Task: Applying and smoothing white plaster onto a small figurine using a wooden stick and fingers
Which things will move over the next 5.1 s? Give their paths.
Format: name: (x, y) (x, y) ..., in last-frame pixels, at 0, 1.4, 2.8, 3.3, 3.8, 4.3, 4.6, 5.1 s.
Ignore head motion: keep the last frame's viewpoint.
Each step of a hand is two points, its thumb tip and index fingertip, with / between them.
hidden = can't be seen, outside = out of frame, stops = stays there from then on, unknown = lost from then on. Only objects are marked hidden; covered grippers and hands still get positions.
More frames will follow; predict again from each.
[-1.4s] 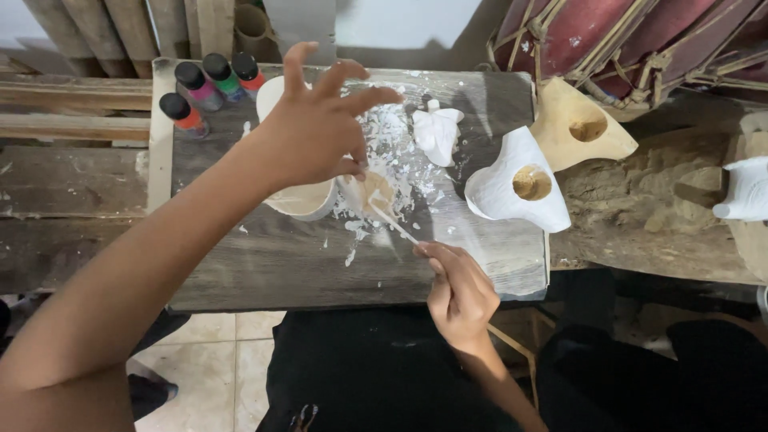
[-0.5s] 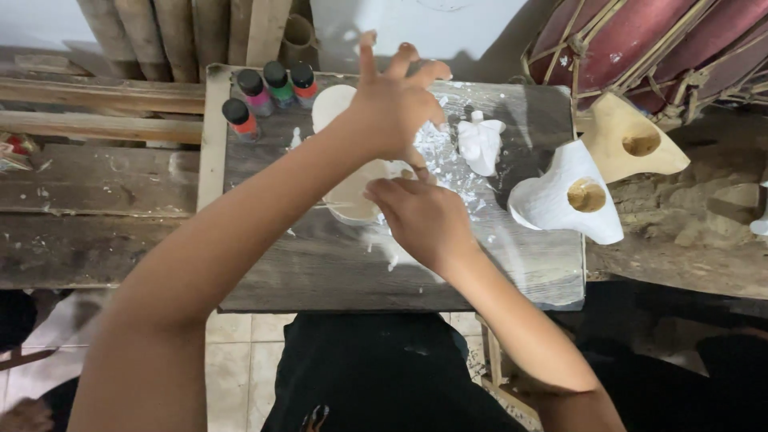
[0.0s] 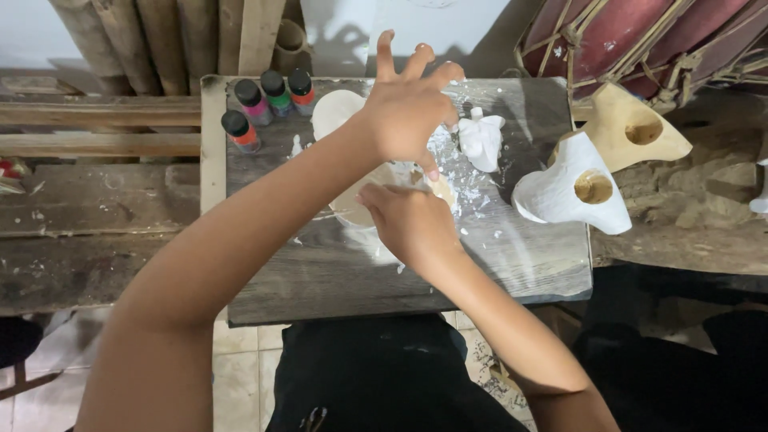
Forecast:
thin white-coated brush stick: hidden (470, 210) (476, 207) (482, 215) (482, 207) (488, 208) (485, 208) (486, 215)
left hand: (434, 180)/(442, 136) (424, 173)/(417, 154) (427, 166)/(418, 151) (426, 170)/(421, 157) stops
right hand: (370, 202)/(369, 201) (525, 232)/(510, 222) (530, 226)/(514, 216) (531, 230)/(513, 225) (531, 219)/(515, 212) (549, 223)/(527, 216) (543, 227)/(526, 221) (544, 232)/(523, 225)

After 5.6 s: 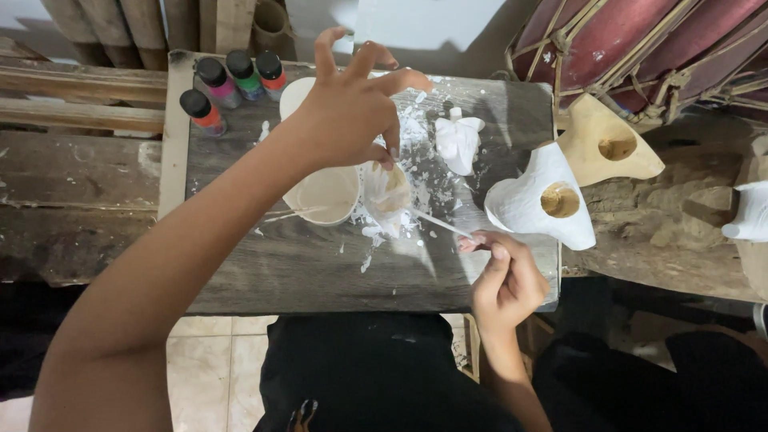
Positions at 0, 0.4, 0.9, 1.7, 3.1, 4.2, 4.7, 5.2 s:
thin white-coated brush stick: (442, 224) (337, 194) (377, 201) (445, 214) (439, 212) (454, 220) (441, 220) (401, 212)
small wooden figurine partly coated in white: (388, 196) (382, 178) (383, 176) (386, 193) (386, 194) (386, 193) (387, 196) (385, 175)
right hand: (504, 246)/(482, 237) (355, 204)/(352, 196) (339, 205)/(336, 199) (512, 215)/(487, 217) (494, 219)/(470, 216) (514, 227)/(492, 226) (497, 229)/(473, 224) (353, 200)/(338, 193)

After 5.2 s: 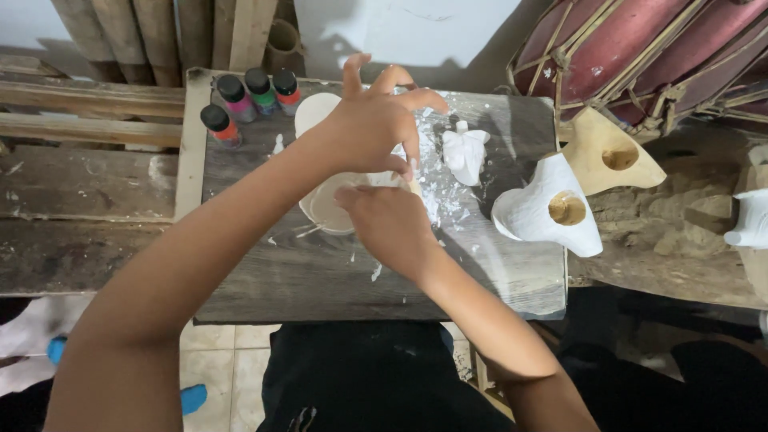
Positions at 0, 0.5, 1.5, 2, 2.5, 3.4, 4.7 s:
thin white-coated brush stick: (416, 220) (378, 212) (468, 215) (472, 225) (469, 229) (463, 232) (447, 220)
small wooden figurine partly coated in white: (398, 185) (394, 198) (400, 206) stops
right hand: (366, 209)/(351, 203) (437, 219)/(401, 205) (524, 228)/(500, 224) (529, 232)/(504, 231) (526, 236)/(501, 238) (517, 241)/(494, 238) (503, 234)/(482, 229)

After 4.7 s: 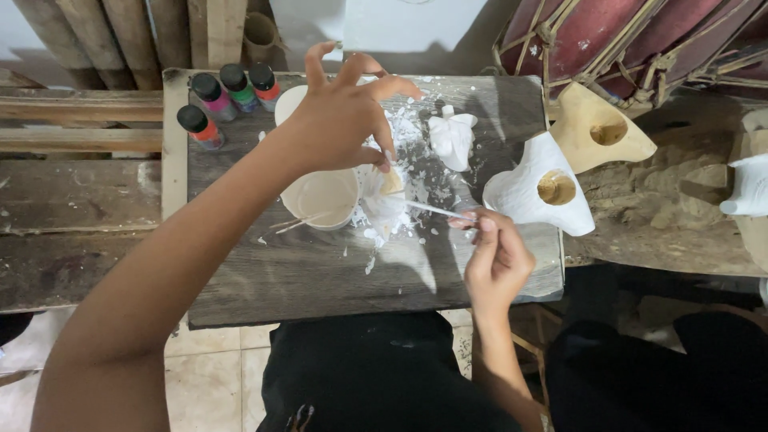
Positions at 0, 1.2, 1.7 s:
thin white-coated brush stick: (433, 209) (331, 201) hidden
small wooden figurine partly coated in white: (384, 198) (378, 177) (386, 182)
left hand: (387, 168)/(384, 162) (398, 157)/(387, 155) (404, 161)/(390, 158)
right hand: (491, 220)/(469, 216) (354, 204)/(340, 202) (334, 215)/(329, 213)

